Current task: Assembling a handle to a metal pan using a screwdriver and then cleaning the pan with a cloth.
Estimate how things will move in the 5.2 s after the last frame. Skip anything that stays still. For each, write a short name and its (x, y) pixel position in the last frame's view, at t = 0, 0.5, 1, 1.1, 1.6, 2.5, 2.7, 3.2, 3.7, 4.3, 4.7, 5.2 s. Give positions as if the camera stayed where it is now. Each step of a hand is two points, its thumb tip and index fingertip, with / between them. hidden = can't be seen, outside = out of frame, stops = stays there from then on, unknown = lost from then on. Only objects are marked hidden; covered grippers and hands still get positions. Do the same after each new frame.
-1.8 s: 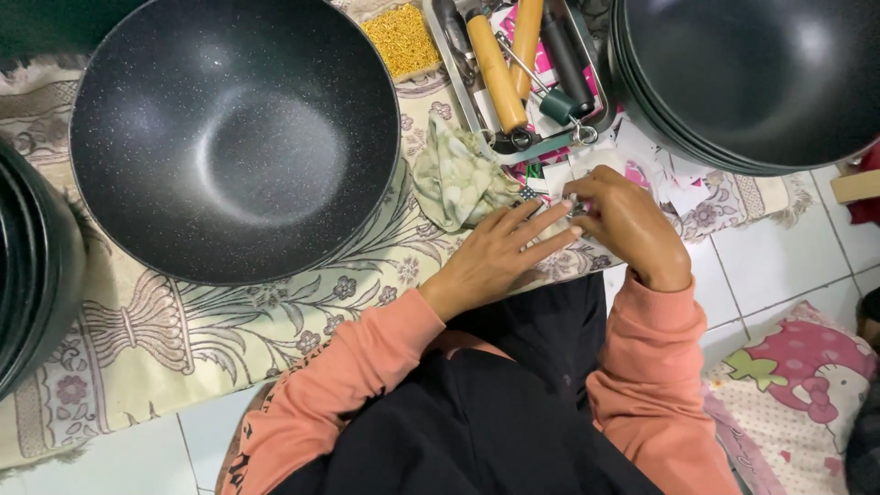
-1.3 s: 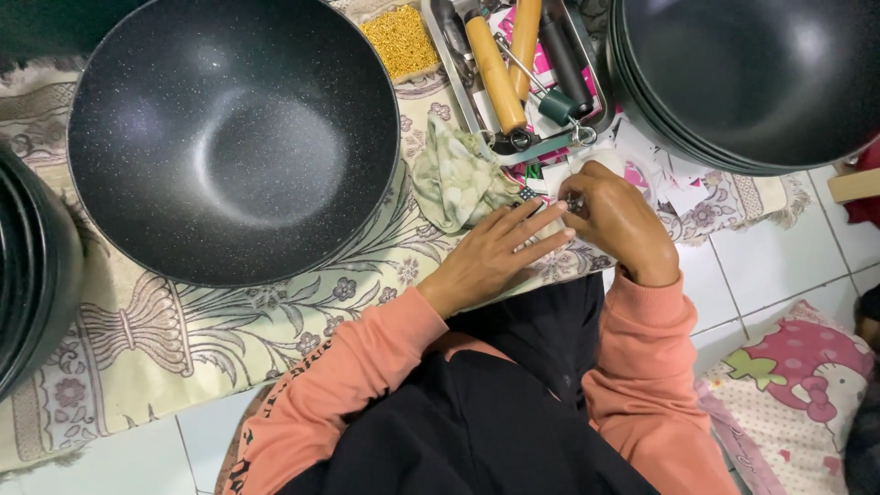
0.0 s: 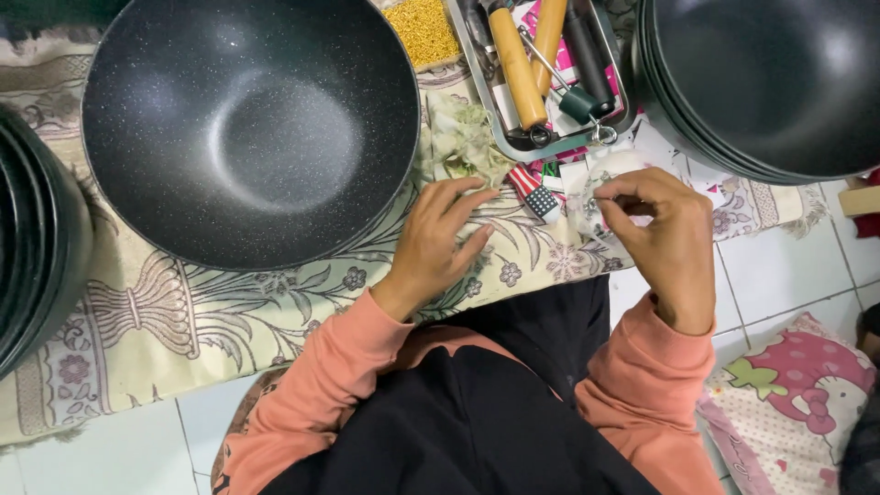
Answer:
small metal screw: (597, 198) (438, 236) (444, 227) (446, 227) (446, 227) hidden hidden hidden hidden hidden hidden hidden
left hand: (490, 226)/(497, 195) (429, 251)/(428, 218) (429, 251)/(436, 228) (428, 251)/(437, 231) (432, 253)/(441, 226) (564, 246)/(586, 220) (562, 244)/(586, 221) (559, 242)/(585, 222) (557, 239)/(582, 223) (556, 241)/(583, 224) (554, 241)/(585, 224) (453, 222)/(470, 190)
right hand: (602, 201)/(600, 193) (448, 241)/(439, 236) (464, 231)/(454, 222) (468, 229)/(458, 221) (508, 226)/(497, 213) (584, 193)/(582, 183) (586, 195)/(580, 188) (584, 196)/(580, 194) (594, 202)/(592, 196) (589, 198)/(594, 198) (595, 190)/(597, 194) (585, 195)/(582, 194)

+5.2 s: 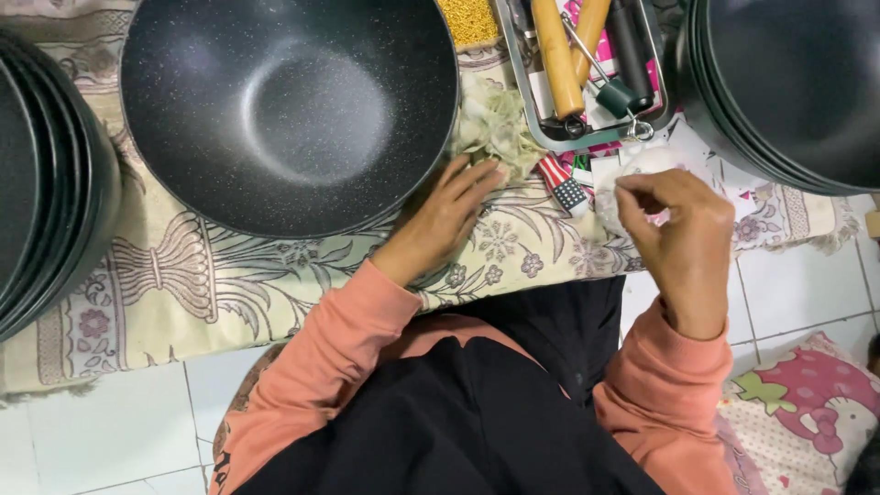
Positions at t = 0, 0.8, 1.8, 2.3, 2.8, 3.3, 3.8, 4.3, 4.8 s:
crumpled pale green cloth: (492, 129) (492, 131) (487, 115) (493, 106) (500, 100) (501, 109) stops
small metal screw: (617, 184) (488, 189) (478, 216) (478, 215) (478, 215) (478, 214) (474, 222) (479, 212) hidden
left hand: (480, 208)/(503, 175) (445, 199)/(474, 159) (458, 212)/(464, 208) (453, 201)/(469, 173) (451, 197)/(470, 175) (467, 215)/(474, 209) (465, 220)/(468, 216) (465, 223)/(467, 221) (461, 207)/(480, 197)
right hand: (622, 188)/(619, 186) (497, 197)/(489, 181) (496, 215)/(485, 210) (473, 167)/(455, 139) (478, 165)/(466, 144) (507, 213)/(488, 204) (479, 225)/(477, 214) (497, 220)/(485, 204) (459, 244)/(459, 215)

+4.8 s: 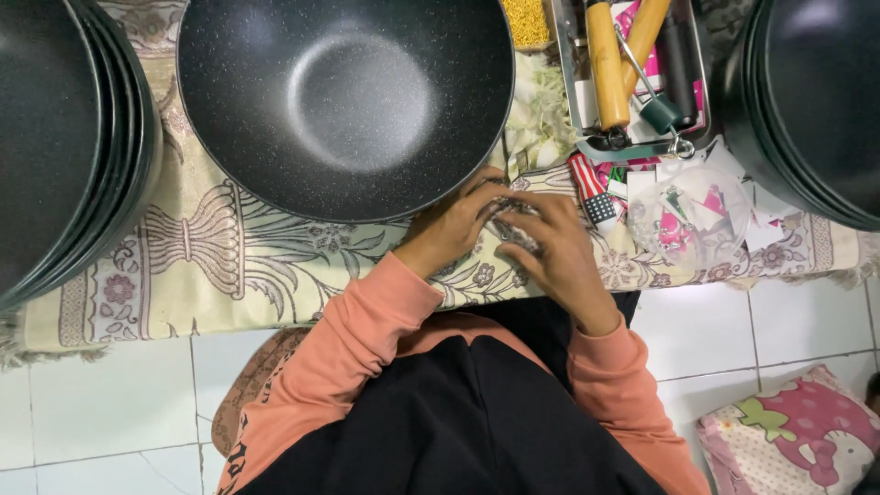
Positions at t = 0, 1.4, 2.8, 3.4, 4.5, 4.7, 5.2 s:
wooden pan handle with metal bracket: (606, 63) (608, 44) (559, 144) (556, 150) (560, 173) stops
green-handled screwdriver with metal ring: (659, 113) (659, 113) (659, 113) (659, 113) (633, 113) (602, 94) (590, 70)
left hand: (496, 206)/(516, 199) (553, 167)/(559, 138) (538, 139)/(533, 80) (546, 154)/(552, 112) (547, 156)/(553, 116) (547, 155)/(554, 113) (555, 153)/(562, 115)
right hand: (494, 243)/(497, 214) (590, 108)/(617, 60) (562, 200)/(571, 160) (548, 207)/(562, 171) (658, 127)/(661, 105) (612, 114)/(623, 82) (602, 104)/(598, 83)

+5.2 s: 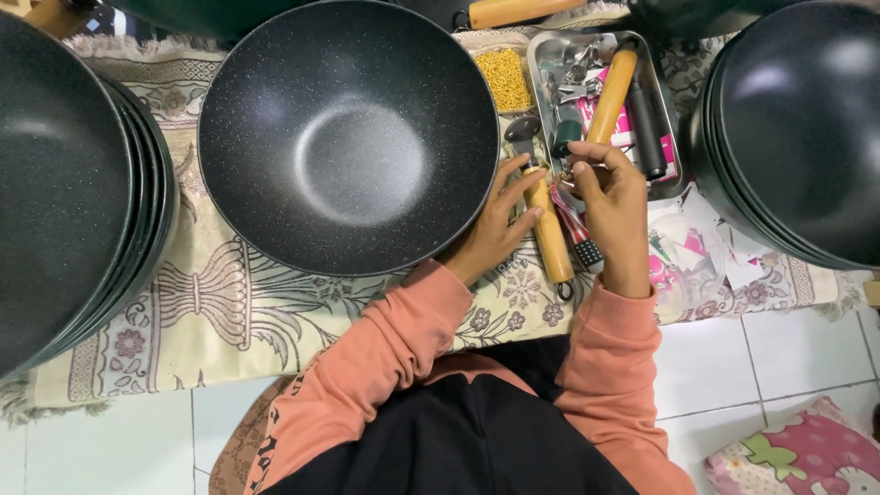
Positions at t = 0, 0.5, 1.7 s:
left hand: (541, 206)/(546, 173) (563, 200)/(558, 194) (568, 221)/(562, 168)
right hand: (580, 165)/(575, 146) (587, 170)/(583, 148) (578, 187)/(581, 164)

